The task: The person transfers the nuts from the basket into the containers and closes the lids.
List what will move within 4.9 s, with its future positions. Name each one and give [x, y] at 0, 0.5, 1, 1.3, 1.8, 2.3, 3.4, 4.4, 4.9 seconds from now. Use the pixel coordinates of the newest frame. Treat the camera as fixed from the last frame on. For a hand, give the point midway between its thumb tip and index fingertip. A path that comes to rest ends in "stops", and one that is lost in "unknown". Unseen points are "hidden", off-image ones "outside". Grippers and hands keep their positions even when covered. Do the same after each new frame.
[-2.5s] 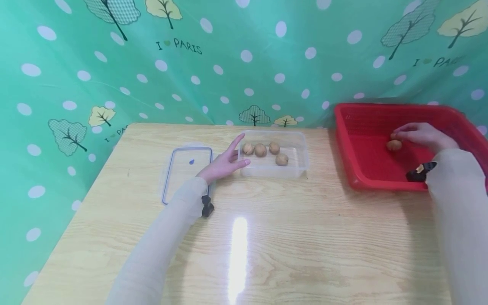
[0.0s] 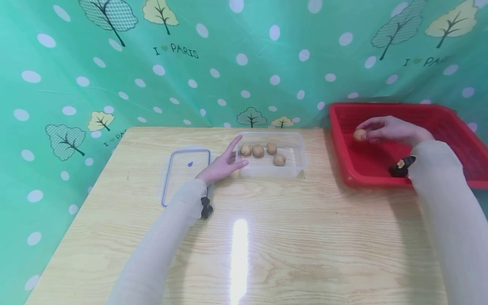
brown walnut: [360, 135] [354, 126] [341, 126] [333, 128] [313, 127] [291, 133] [268, 146] [248, 159] [245, 158]
right hand: [361, 135] [358, 127] [344, 126] [334, 127] [313, 124] [290, 131] [265, 146] [243, 158] [244, 158]

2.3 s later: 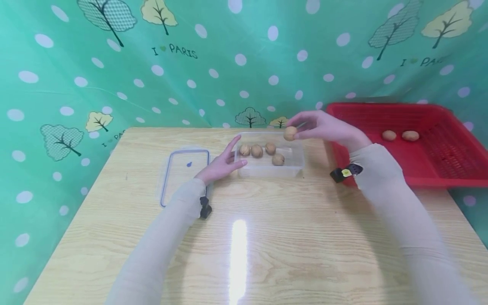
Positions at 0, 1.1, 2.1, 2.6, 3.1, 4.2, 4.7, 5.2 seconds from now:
brown walnut: [290, 133] [266, 146] [247, 159] stops
right hand: [289, 131] [264, 146] [242, 158] [243, 158] [250, 152] [274, 141] [296, 136] [325, 121]

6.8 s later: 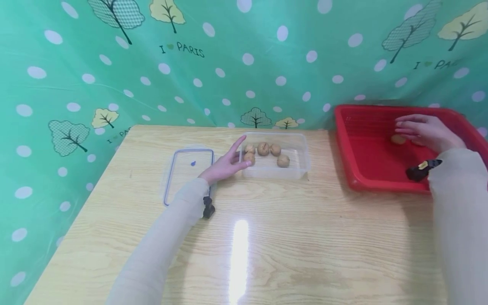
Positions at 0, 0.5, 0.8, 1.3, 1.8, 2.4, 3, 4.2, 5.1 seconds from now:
brown walnut: [398, 139] [398, 139] [390, 140] [377, 142] [369, 147] [366, 152] [368, 148] [365, 130] [351, 118]

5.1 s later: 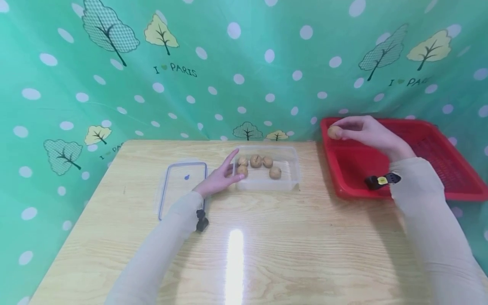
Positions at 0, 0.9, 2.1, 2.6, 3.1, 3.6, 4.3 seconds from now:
brown walnut: [335, 132] [293, 142] [254, 164] [251, 168] [252, 170] [254, 180] [254, 180]
right hand: [334, 131] [290, 140] [249, 164] [247, 166] [249, 168] [250, 167] [259, 163]

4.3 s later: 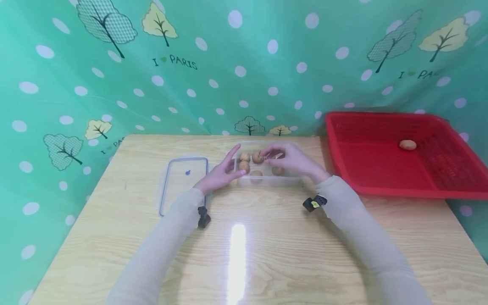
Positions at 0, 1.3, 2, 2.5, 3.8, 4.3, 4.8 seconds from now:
brown walnut: [407, 145] [407, 145] [407, 145] [407, 145] hidden hidden [381, 149]
right hand: [262, 159] [326, 125] [354, 122] [372, 123] unknown

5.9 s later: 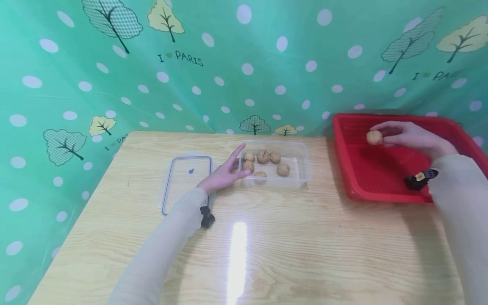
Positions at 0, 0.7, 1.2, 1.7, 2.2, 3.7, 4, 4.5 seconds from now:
brown walnut: [374, 137] [360, 134] [348, 136] [335, 137] [313, 137] [265, 164] [264, 167] [273, 168]
right hand: [376, 137] [362, 134] [349, 136] [334, 136] [311, 135] [262, 162] [262, 163] [265, 157]

